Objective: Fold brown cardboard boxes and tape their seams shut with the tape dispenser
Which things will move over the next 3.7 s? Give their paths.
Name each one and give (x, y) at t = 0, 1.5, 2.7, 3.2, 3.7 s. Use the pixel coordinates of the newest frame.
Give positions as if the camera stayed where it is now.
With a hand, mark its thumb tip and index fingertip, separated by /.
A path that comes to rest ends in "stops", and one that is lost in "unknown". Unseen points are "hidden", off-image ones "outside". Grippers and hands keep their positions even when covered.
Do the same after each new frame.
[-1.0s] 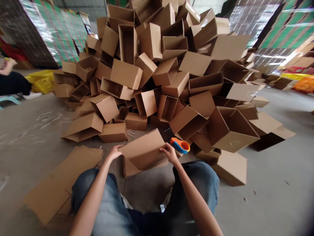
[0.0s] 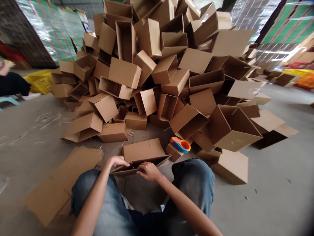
brown cardboard box: (141, 167) (145, 156) stops
left hand: (130, 165)/(125, 166) (129, 152)/(128, 153) (127, 153)/(126, 158) unknown
right hand: (139, 171)/(138, 170) (164, 153)/(162, 151) (163, 159)/(159, 155) stops

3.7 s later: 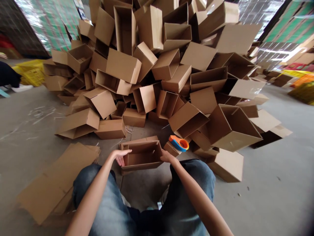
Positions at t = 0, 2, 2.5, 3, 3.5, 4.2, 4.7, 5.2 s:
left hand: (131, 150)/(127, 161) (132, 157)/(125, 162) (133, 157)/(125, 163) unknown
right hand: (162, 158)/(157, 152) (146, 155)/(153, 151) (153, 157)/(158, 157) (152, 155)/(157, 153) (152, 155)/(158, 153) (152, 154)/(160, 161) (152, 154)/(157, 160) (152, 154)/(157, 160)

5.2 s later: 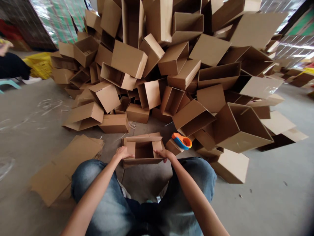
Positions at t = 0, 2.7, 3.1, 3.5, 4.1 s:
left hand: (135, 156)/(127, 152) (139, 156)/(134, 153) stops
right hand: (154, 149)/(159, 156) (158, 145)/(161, 150) (154, 145)/(158, 148) (154, 155)/(157, 153) (155, 153)/(158, 152)

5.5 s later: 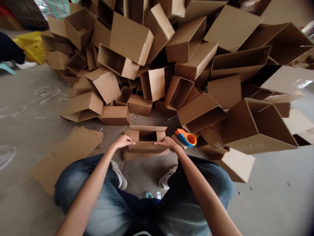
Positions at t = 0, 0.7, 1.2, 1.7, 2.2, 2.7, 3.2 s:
left hand: (136, 143)/(131, 146) (135, 142)/(129, 147) (133, 140)/(128, 139) (134, 139)/(129, 141) (135, 138)/(127, 142) (136, 138)/(129, 144) (137, 143)/(129, 152)

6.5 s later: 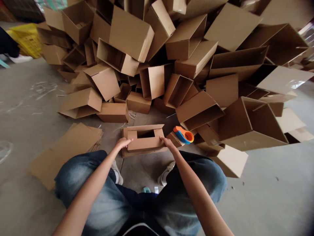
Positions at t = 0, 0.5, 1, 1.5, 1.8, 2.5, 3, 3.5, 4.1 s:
right hand: (161, 137)/(160, 140) (161, 137)/(161, 140) (161, 136)/(161, 138) (161, 136)/(161, 138) (161, 136)/(161, 138) (161, 136)/(161, 137) (160, 136)/(162, 137) (147, 147)/(147, 125) (149, 145)/(148, 128)

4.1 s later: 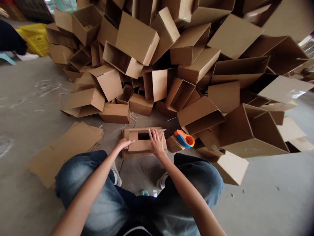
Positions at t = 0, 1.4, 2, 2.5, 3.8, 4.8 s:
left hand: (135, 141)/(128, 147) (135, 139)/(130, 148) (136, 139)/(130, 147) (136, 140)/(129, 147) (134, 143)/(129, 145) (143, 144)/(132, 142)
right hand: (150, 147)/(149, 130) (149, 144)/(147, 140) (150, 139)/(149, 141) (149, 141)/(151, 137) unknown

